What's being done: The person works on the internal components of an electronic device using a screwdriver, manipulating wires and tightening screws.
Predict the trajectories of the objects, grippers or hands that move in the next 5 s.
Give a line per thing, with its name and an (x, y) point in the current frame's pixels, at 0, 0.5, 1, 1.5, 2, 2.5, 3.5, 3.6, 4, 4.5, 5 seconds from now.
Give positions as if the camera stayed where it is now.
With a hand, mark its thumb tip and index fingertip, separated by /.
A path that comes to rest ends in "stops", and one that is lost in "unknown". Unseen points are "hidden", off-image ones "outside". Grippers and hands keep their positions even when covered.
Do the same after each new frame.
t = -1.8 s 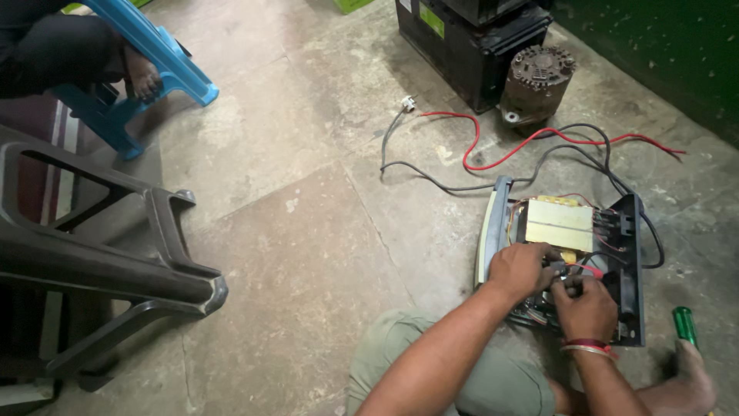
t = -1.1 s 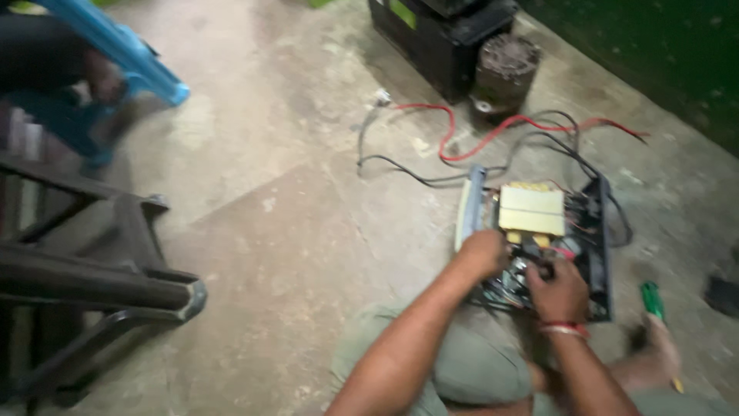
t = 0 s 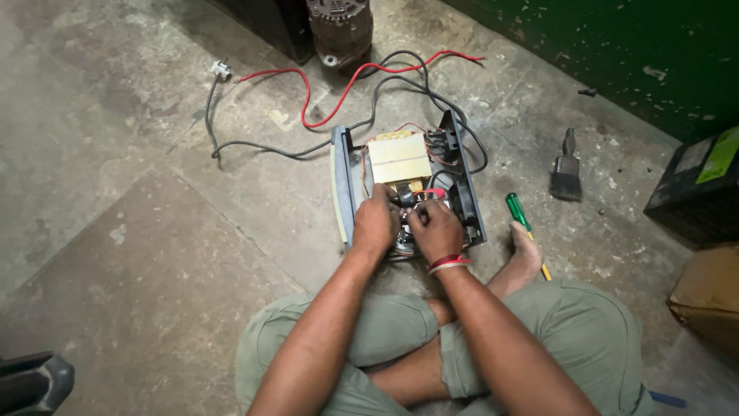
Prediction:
left hand: (394, 207)/(388, 194) (398, 209)/(389, 191) (389, 207)/(382, 192) (393, 211)/(379, 199) (400, 214)/(390, 217) (398, 216)/(393, 215) (388, 214)/(390, 208) stops
right hand: (412, 210)/(421, 212) (437, 183)/(438, 181) (445, 386)/(416, 375) (450, 194)/(453, 186) (434, 192)/(435, 186) (424, 202)/(425, 195) (408, 224)/(402, 214) stops

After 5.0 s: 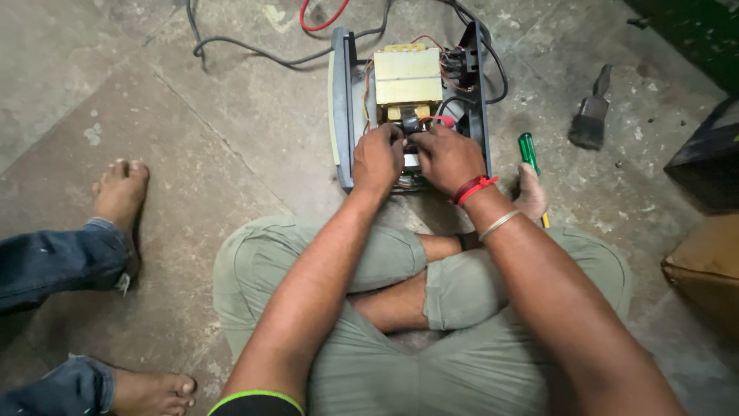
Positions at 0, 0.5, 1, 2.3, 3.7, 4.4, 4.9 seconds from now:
right hand: (420, 150)/(415, 138) (419, 150)/(415, 140) (418, 155)/(414, 141) (447, 113)/(442, 103) (450, 109)/(447, 95) (453, 109)/(449, 94) (473, 112)/(466, 108)

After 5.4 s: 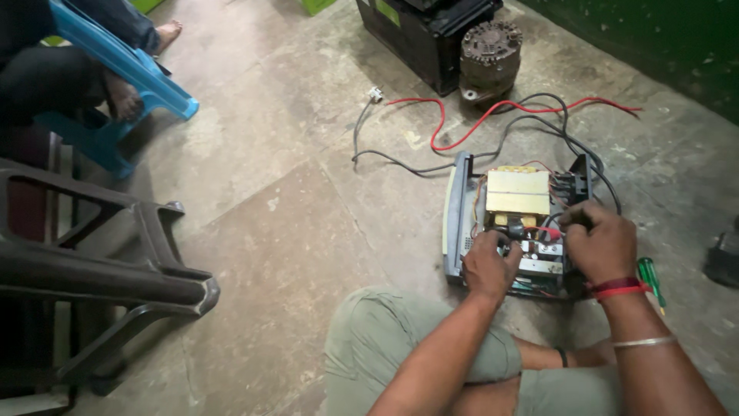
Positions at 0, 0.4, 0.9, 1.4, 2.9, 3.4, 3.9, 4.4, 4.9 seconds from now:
green-handled screwdriver with yellow shaft: (655, 290) (655, 290) (655, 290) (655, 290) (648, 194) (575, 198) (576, 198) (579, 196) (570, 199)
left hand: (516, 242)/(506, 242) (517, 243)/(510, 241) (518, 243)/(510, 242) (518, 246)/(508, 239) (525, 253)/(518, 246) stops
right hand: (578, 224)/(567, 216) (580, 223)/(567, 215) (580, 223)/(567, 214) (634, 208)/(626, 201) (663, 184)/(684, 156) (578, 195)/(591, 173) (578, 193)/(593, 172) (586, 192)/(600, 172) (554, 207)/(567, 185)

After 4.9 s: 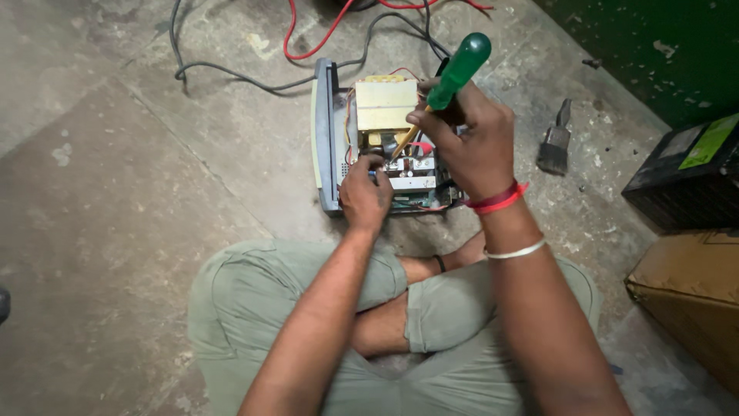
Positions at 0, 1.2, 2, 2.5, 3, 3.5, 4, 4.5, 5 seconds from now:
green-handled screwdriver with yellow shaft: (433, 104) (405, 99) (413, 104) (406, 106) (415, 109) (417, 112) (427, 114) (422, 101) (417, 121)
left hand: (379, 170)/(378, 160) (393, 156)/(391, 141) (394, 158)/(393, 143) (391, 158)/(396, 152) (403, 155)/(399, 144) (405, 158)/(401, 147) (403, 160)/(398, 141) (401, 154)/(404, 143) (404, 162)/(405, 139)
right hand: (416, 115)/(429, 86) (389, 130)/(398, 116) (389, 127)/(404, 118) (403, 136)/(392, 116) (394, 128)/(398, 117) (396, 133)/(399, 122) (399, 135)/(408, 126) (408, 134)/(403, 109) (400, 144)/(400, 127)

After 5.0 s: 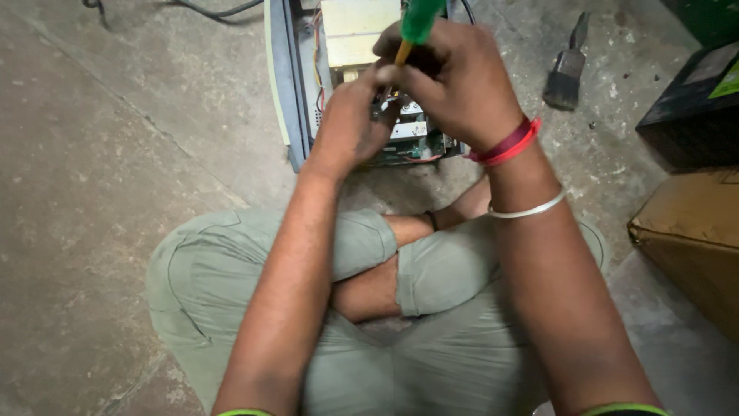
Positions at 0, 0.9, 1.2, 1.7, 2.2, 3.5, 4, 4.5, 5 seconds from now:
green-handled screwdriver with yellow shaft: (410, 40) (409, 68) (412, 42) (390, 15) (405, 28) (409, 35) (423, 38) (391, 21) (438, 18)
left hand: (395, 97)/(395, 66) (395, 107)/(390, 96) (394, 105)/(391, 88) (377, 85)/(375, 78) (388, 87)/(385, 74) (392, 89)/(384, 79) (389, 92)/(381, 73) (395, 79)/(387, 63) (403, 89)/(401, 74)
right hand: (388, 74)/(387, 50) (394, 82)/(402, 73) (392, 70)/(412, 60) (353, 58)/(348, 43) (387, 63)/(366, 49) (385, 63)/(380, 46) (381, 58)/(401, 50) (383, 45)/(381, 12) (411, 8)/outside

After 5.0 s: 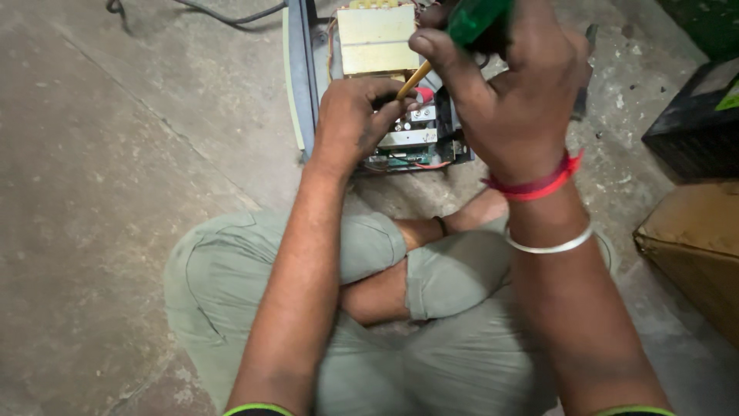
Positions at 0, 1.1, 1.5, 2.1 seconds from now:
green-handled screwdriver with yellow shaft: (450, 42) (447, 51) (432, 54) hidden
left hand: (413, 102)/(411, 87) (407, 103)/(406, 86) (450, 83)/(427, 21) (436, 47)/(409, 5)
right hand: (423, 32)/(456, 14) (463, 27)/(472, 15) (479, 27)/(476, 7) (449, 38)/(427, 24)

